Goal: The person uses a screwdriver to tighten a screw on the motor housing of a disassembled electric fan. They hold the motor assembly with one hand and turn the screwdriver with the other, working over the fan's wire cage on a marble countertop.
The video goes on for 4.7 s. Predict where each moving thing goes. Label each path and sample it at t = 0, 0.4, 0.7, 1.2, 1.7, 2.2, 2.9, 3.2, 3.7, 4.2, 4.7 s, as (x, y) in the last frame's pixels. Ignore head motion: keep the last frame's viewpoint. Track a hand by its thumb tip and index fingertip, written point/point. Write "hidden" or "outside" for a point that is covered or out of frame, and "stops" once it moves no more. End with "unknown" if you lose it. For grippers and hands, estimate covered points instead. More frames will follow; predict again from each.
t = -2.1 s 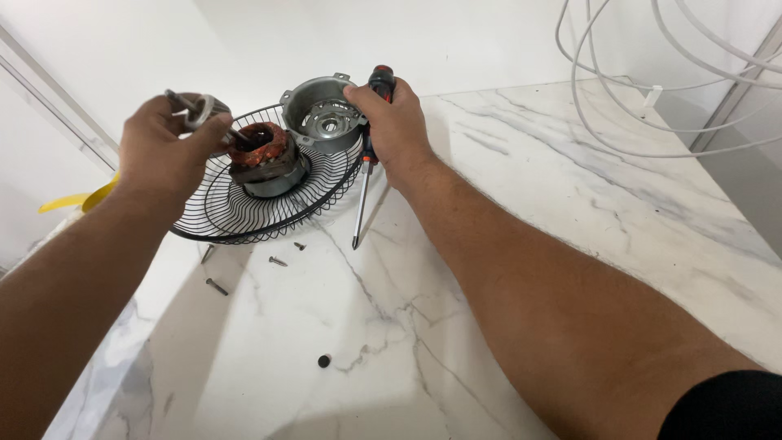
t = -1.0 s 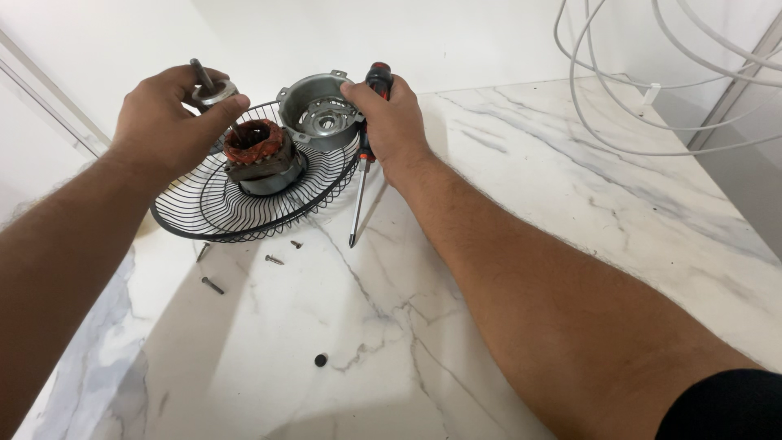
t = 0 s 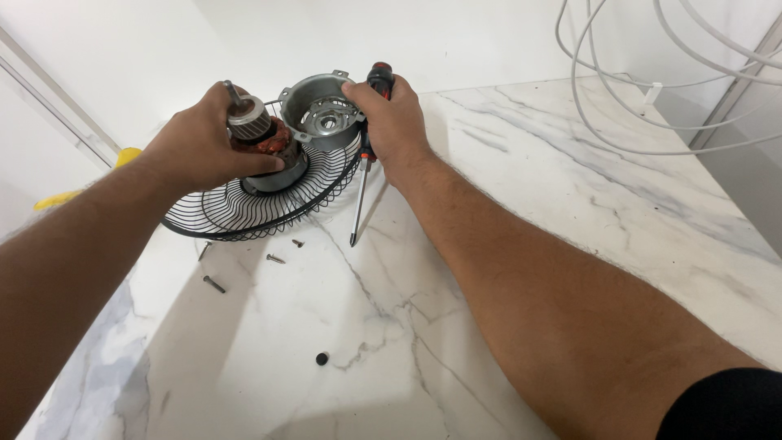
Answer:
red and black screwdriver: (368, 147) (366, 146) (367, 146) (367, 146) (366, 146) (361, 148) (336, 170) (335, 163) stops
metal rotor with shaft: (248, 120) (268, 106) (267, 99) (252, 101) (191, 73) (259, 115) (213, 68) (215, 49) (232, 42) (280, 127) (262, 155)
stator with copper windings: (263, 147) (263, 145) (264, 139) (256, 135) (214, 100) (196, 115) (239, 82) (251, 58) (255, 52) (231, 76) (237, 92)
gray metal motor end cap with vent slots: (275, 176) (275, 176) (278, 171) (272, 165) (247, 113) (238, 115) (275, 89) (284, 74) (288, 70) (257, 105) (255, 126)
gray metal motor housing cup with tabs: (323, 112) (320, 112) (321, 112) (323, 115) (323, 117) (334, 138) (324, 148) (320, 152) stops
left hand: (277, 168)/(237, 107) (280, 131)/(251, 119) (298, 158)/(252, 115) (285, 147)/(257, 113) (228, 89)/(204, 80) (188, 79)/(242, 91) (210, 50)/(256, 64) (199, 35)/(253, 54) (257, 46)/(268, 44) (242, 74)/(226, 52) (258, 111)/(231, 65)
right hand: (348, 83)/(362, 94) (346, 83)/(361, 93) (346, 82)/(359, 92) (346, 84)/(363, 97) (344, 80)/(362, 96) (346, 83)/(368, 87) (254, 96)/(305, 85) (272, 71)/(302, 92) (276, 66)/(304, 90) (282, 79)/(307, 82) (294, 76)/(309, 87)

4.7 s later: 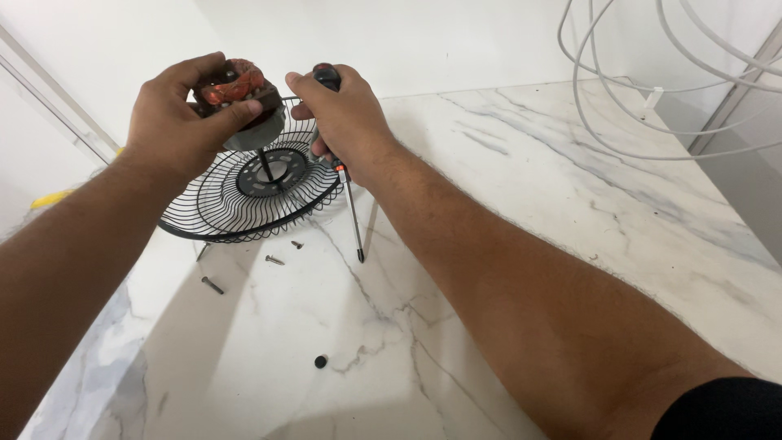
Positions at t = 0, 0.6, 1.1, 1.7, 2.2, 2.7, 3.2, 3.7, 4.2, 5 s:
red and black screwdriver: (340, 163) (340, 163) (338, 162) (339, 164) (338, 164) (341, 168) (345, 160) (336, 158) (337, 148) (342, 121)
metal rotor with shaft: (262, 156) (255, 153) (225, 104) (236, 106) (237, 107) (295, 122) (250, 110) (278, 115) (293, 111) (308, 87)
stator with copper windings: (236, 93) (218, 104) (254, 142) (257, 144) (259, 144) (228, 53) (213, 140) (278, 171) (293, 171) (306, 170)
gray metal motor end cap with vent slots: (254, 127) (239, 132) (267, 172) (272, 172) (275, 168) (258, 78) (235, 121) (275, 136) (290, 136) (296, 115)
left hand: (257, 112)/(230, 65) (235, 111)/(200, 88) (268, 157)/(207, 95) (274, 168)/(220, 98) (279, 185)/(222, 98) (250, 81)/(195, 45) (189, 101)/(223, 116) (244, 113)/(298, 158) (260, 106)/(304, 172) (245, 97)/(267, 140)
right hand: (294, 77)/(309, 87) (295, 79)/(309, 85) (294, 77)/(308, 83) (295, 80)/(308, 86) (296, 82)/(308, 88) (274, 95)/(306, 85) (300, 102)/(323, 73) (279, 96)/(297, 67) (289, 88)/(311, 52) (310, 58)/(331, 26)

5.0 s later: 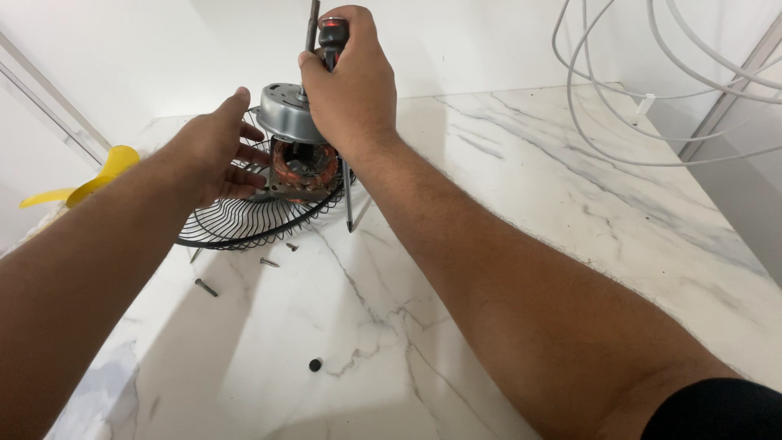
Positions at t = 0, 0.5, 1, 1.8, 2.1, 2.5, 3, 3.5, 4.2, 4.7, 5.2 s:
red and black screwdriver: (340, 120) (341, 121) (337, 120) (321, 121) (318, 119) (318, 121) (327, 144) (319, 165) (315, 167) (317, 169) (336, 149)
metal rotor with shaft: (305, 86) (307, 91) (299, 98) (272, 98) (264, 99) (262, 94) (228, 82) (225, 71) (220, 71) (205, 79) (241, 93)
stator with copper windings: (303, 169) (301, 171) (306, 174) (281, 165) (276, 167) (268, 162) (248, 140) (249, 135) (253, 140) (243, 140) (179, 92)
gray metal motor end cap with vent slots: (293, 114) (295, 113) (291, 116) (269, 122) (265, 123) (262, 120) (239, 101) (240, 93) (237, 93) (227, 98) (228, 102)
left hand: (242, 95)/(264, 139) (273, 142)/(286, 158) (280, 139)/(300, 162) (243, 122)/(303, 123) (194, 71)/(297, 106) (230, 81)/(286, 110) (189, 78)/(253, 95) (181, 67)/(252, 88) (191, 75)/(265, 91) (186, 81)/(236, 92) (218, 83)/(171, 72)
right hand: (307, 57)/(329, 25) (309, 56)/(332, 26) (297, 58)/(315, 23) (266, 63)/(279, 23) (255, 61)/(267, 20) (255, 59)/(265, 21) (272, 64)/(293, 35) (231, 104)/(285, 68) (236, 105)/(277, 66) (247, 108)/(284, 80) (301, 67)/(306, 53)

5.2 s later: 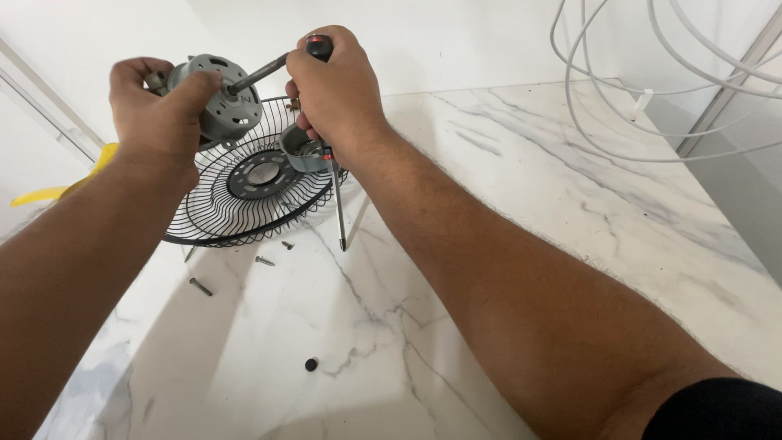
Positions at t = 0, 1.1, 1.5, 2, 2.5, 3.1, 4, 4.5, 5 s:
red and black screwdriver: (331, 147) (345, 93) (339, 93) (372, 64) (366, 60) (379, 59) (358, 50) (314, 92) (349, 50)
metal rotor with shaft: (235, 89) (288, 138) (300, 145) (296, 139) (315, 158) (337, 180) stops
stator with copper windings: (171, 88) (243, 77) (259, 77) (248, 117) (233, 122) (183, 80) (238, 118) (210, 118) (250, 145)
gray metal motor end cap with vent slots: (220, 98) (262, 104) (283, 116) (271, 126) stops
left hand: (211, 78)/(163, 67) (273, 132)/(242, 76) (285, 146)/(276, 83) (275, 166)/(246, 91) (250, 125)/(229, 95) (207, 102)/(184, 71) (255, 150)/(239, 115) (235, 136)/(215, 105) (262, 174)/(252, 120)
right hand: (296, 63)/(301, 48) (325, 33)/(348, 3) (314, 39)/(335, 5) (359, 9)/outside (350, 10)/outside outside outside (298, 78)/(336, 14) (328, 12)/outside

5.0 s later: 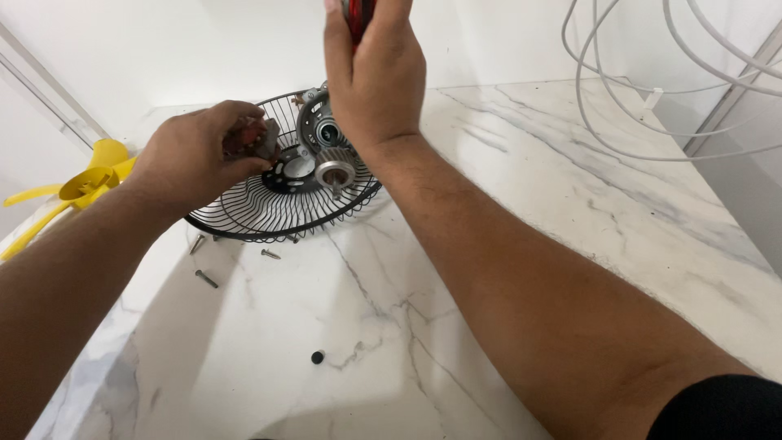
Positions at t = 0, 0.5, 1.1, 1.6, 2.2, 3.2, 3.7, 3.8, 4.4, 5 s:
red and black screwdriver: (352, 43) (270, 93) (319, 73) (332, 75) (331, 69) (330, 71) (333, 65) (341, 70) (346, 77) (353, 78)
stator with copper windings: (250, 139) (247, 144) (265, 152) (265, 153) (267, 155) stops
left hand: (263, 169)/(253, 114) (275, 168)/(247, 94) (288, 191)/(265, 142) (287, 194)/(261, 134) (291, 193)/(262, 137) (290, 191)/(261, 139) stops
right hand: (331, 4)/outside (229, 70)/(282, 18) (291, 36)/(345, 4) (309, 31)/(362, 2) (312, 30)/outside (322, 63)/(367, 2) (318, 60)/(351, 19) (319, 60)/(356, 40) (327, 76)/(364, 59) (331, 74)/(363, 56)

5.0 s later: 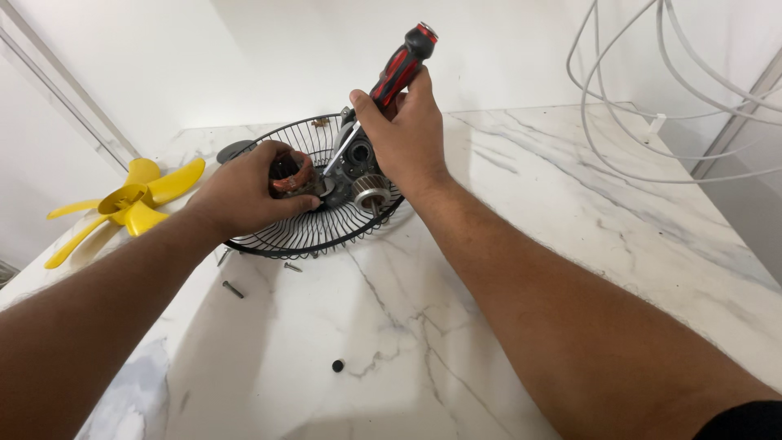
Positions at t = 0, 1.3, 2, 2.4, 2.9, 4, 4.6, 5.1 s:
right hand: (359, 97)/(388, 80) (347, 100)/(380, 57) (355, 109)/(379, 68) (343, 100)/(375, 72) (345, 101)/(374, 77) (360, 93)/(372, 73) (365, 103)/(380, 89) (366, 100)/(382, 87)

